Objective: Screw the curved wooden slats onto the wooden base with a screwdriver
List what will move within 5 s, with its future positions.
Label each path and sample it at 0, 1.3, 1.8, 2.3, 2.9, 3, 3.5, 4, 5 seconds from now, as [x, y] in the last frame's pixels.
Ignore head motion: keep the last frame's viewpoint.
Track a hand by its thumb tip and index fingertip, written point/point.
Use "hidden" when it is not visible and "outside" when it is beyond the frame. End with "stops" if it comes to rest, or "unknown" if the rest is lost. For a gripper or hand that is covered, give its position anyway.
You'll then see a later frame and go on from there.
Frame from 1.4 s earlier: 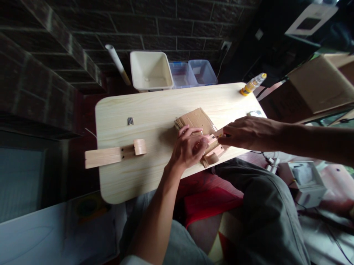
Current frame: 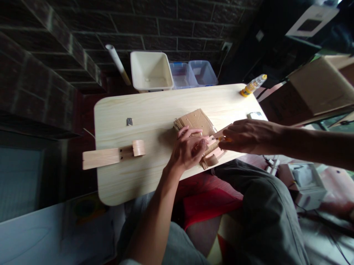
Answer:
yellow and black screwdriver: [223, 138] [222, 138] [220, 137] [220, 138] [219, 137] [220, 137] [220, 138] [221, 137] [219, 133]
right hand: [226, 141]/[222, 144] [225, 140]/[222, 142] [224, 139]/[218, 140] [227, 140]/[221, 139] [226, 137]/[215, 141] [225, 139]/[217, 139] [226, 138]/[216, 137] [227, 137]/[222, 141] [220, 136]/[216, 136]

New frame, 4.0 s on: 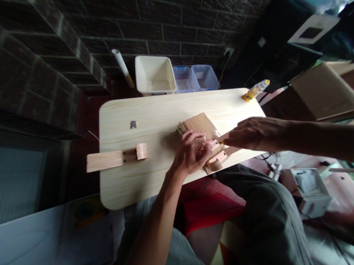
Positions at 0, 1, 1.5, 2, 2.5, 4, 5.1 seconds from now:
yellow and black screwdriver: [225, 142] [224, 138] [233, 135] [228, 136] [229, 141] [231, 137] hidden
brown base with curved wooden slats attached: [206, 141] [207, 138] [206, 138] [206, 138] [207, 136] stops
left hand: [210, 146]/[213, 151] [210, 146]/[213, 150] [208, 147]/[214, 147] [207, 148]/[214, 148] [207, 148]/[213, 148] [212, 142]/[218, 143] [212, 142]/[218, 145]
right hand: [232, 142]/[226, 146] [225, 141]/[221, 141] [236, 141]/[227, 132] [237, 144]/[227, 139] [245, 149]/[235, 143] [242, 144]/[232, 138] unknown

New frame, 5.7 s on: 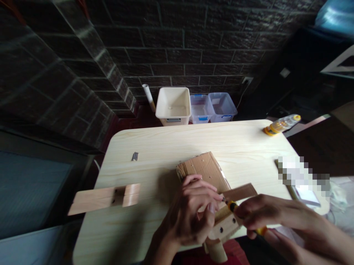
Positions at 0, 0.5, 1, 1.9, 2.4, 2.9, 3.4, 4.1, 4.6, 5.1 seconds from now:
yellow and black screwdriver: hidden [242, 211] [245, 218] [244, 212] [246, 214] [246, 215] [248, 217] [246, 220] [248, 219] [245, 220]

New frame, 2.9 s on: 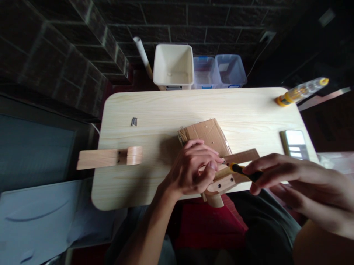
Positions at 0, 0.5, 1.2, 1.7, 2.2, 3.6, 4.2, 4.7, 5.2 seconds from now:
right hand: [274, 195]/[259, 194] [272, 204]/[260, 196] [267, 204]/[255, 196] [273, 202]/[261, 198] [276, 201]/[257, 201] [265, 195]/[253, 192] [271, 195]/[257, 197] [280, 191]/[263, 193] [274, 198]/[261, 198]

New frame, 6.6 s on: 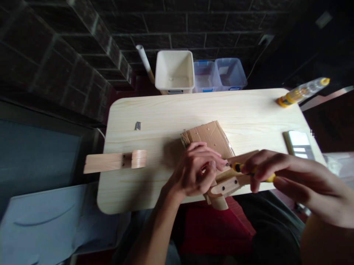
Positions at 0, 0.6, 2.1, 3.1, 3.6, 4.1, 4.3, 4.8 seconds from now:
yellow and black screwdriver: [251, 172] [251, 175] [246, 180] [259, 166] [262, 164] [267, 168] [267, 171] [257, 169]
brown base with curved wooden slats attached: [216, 158] [215, 158] [213, 156] [213, 158] [213, 166] [218, 169] stops
left hand: [217, 164]/[225, 175] [216, 163]/[222, 176] [214, 161]/[221, 176] [204, 151]/[215, 152] [200, 142]/[196, 129] [237, 155]/[229, 153] [232, 155]/[224, 156] [230, 154]/[222, 156]
right hand: [275, 187]/[258, 187] [282, 199]/[263, 195] [280, 217]/[263, 212] [279, 180]/[269, 174] [277, 175]/[264, 165] [284, 183]/[262, 167] [277, 187]/[258, 170] [272, 186]/[260, 177]

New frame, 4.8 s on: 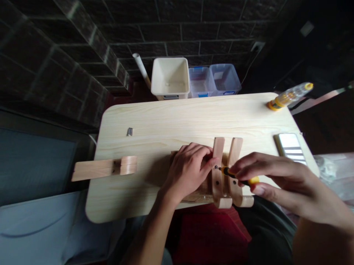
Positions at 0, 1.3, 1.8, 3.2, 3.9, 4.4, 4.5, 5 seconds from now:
right hand: [252, 192]/[238, 183] [253, 188]/[239, 180] [252, 189]/[239, 182] [252, 185]/[243, 180] [253, 187]/[244, 180] [252, 184]/[248, 173] [253, 186]/[247, 181] [249, 187]/[243, 181]

